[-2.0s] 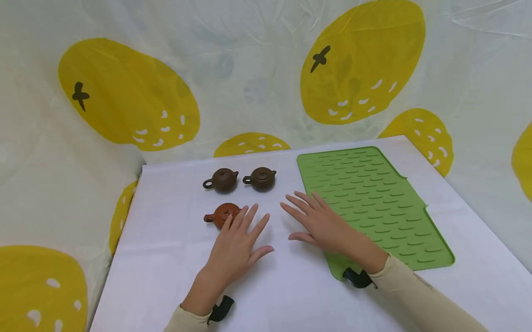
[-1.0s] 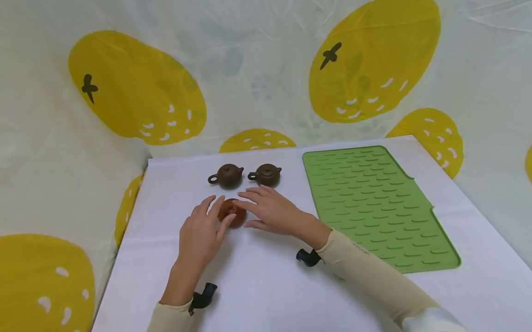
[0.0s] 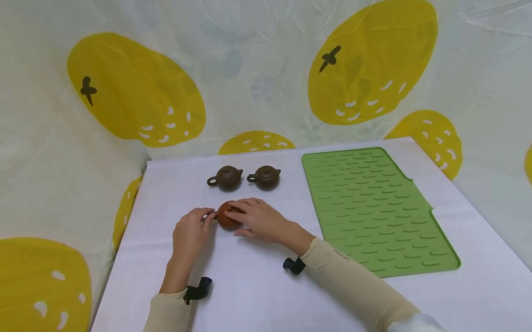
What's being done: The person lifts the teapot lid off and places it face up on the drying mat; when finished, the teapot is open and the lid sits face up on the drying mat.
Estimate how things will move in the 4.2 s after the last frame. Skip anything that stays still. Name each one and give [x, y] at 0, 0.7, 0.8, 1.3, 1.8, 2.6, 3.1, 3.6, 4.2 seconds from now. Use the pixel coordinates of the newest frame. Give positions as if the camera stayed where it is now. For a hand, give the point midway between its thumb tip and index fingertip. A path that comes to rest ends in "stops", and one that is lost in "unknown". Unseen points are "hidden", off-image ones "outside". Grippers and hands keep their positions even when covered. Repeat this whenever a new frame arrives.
reddish-orange clay teapot lid: [230, 209] [231, 209] [231, 210] [231, 208] [234, 205] [292, 203] [332, 222] [341, 233] [341, 238]
right hand: [234, 225] [234, 219] [234, 219] [233, 218] [238, 214] [294, 208] [334, 224] [348, 234] [341, 237]

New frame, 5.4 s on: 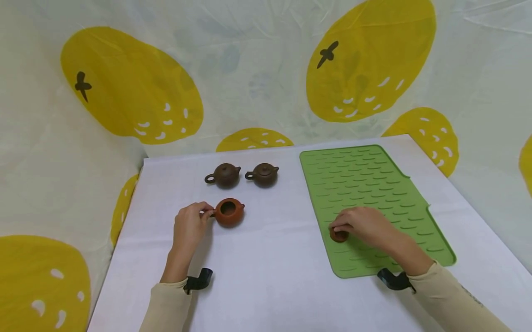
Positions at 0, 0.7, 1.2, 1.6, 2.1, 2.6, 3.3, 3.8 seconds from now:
left hand: [216, 212] [217, 212] [217, 212] [216, 212] [217, 197] [240, 171] [256, 167] [258, 170]
right hand: [341, 231] [340, 229] [340, 228] [337, 222] [317, 200] [288, 183] [271, 177] [269, 177]

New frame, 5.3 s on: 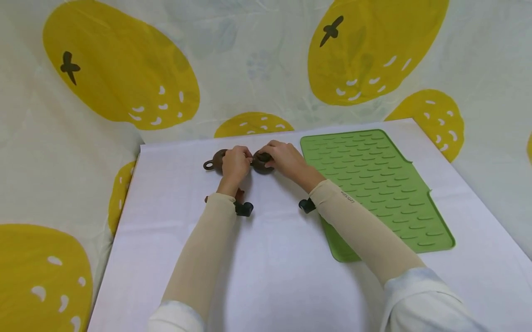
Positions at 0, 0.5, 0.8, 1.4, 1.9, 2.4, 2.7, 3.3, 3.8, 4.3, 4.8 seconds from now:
small dark brown teapot lid: [263, 157] [269, 152] [283, 152] [322, 171] [329, 190] [327, 192] [327, 191] stops
right hand: [267, 159] [273, 155] [285, 156] [326, 172] [333, 190] [332, 188] stops

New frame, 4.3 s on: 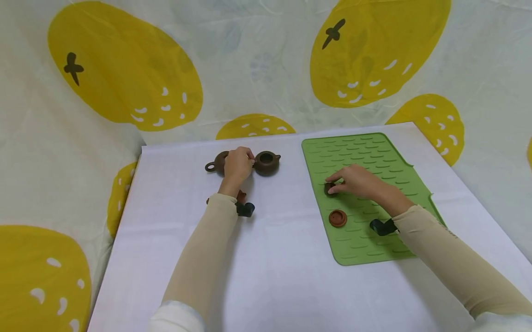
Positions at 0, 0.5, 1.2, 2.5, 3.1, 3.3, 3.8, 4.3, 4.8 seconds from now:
left hand: [258, 161] [259, 161] [258, 158] [225, 153] [216, 158] [216, 159] stops
right hand: [334, 188] [336, 188] [327, 175] [263, 163] [239, 164] [235, 164] [229, 166] stops

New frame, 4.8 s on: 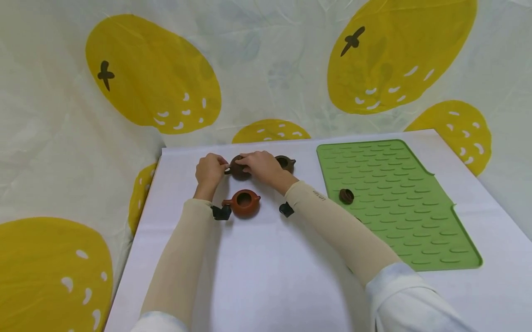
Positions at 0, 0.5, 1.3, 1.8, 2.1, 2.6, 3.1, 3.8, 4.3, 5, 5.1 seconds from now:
wider dark brown teapot lid: [241, 161] [240, 160] [245, 156] [255, 155] [268, 153] [295, 149] [320, 153] [333, 171] [337, 176] stops
right hand: [244, 166] [244, 166] [248, 160] [258, 160] [272, 159] [299, 153] [325, 155] [339, 171] [342, 174] [343, 170] [344, 170]

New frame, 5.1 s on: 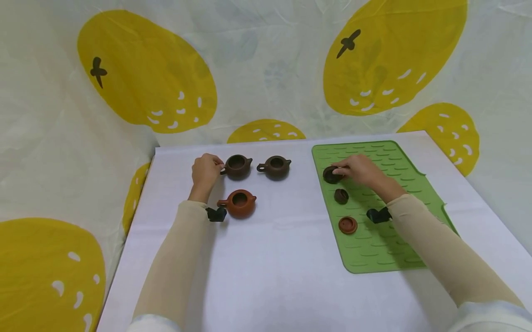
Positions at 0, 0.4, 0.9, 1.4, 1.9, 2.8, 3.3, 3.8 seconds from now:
left hand: [227, 165] [227, 165] [227, 165] [227, 165] [227, 164] [224, 165] [232, 163] [243, 166]
right hand: [339, 170] [341, 170] [340, 169] [339, 168] [340, 167] [343, 165] [340, 162] [328, 172]

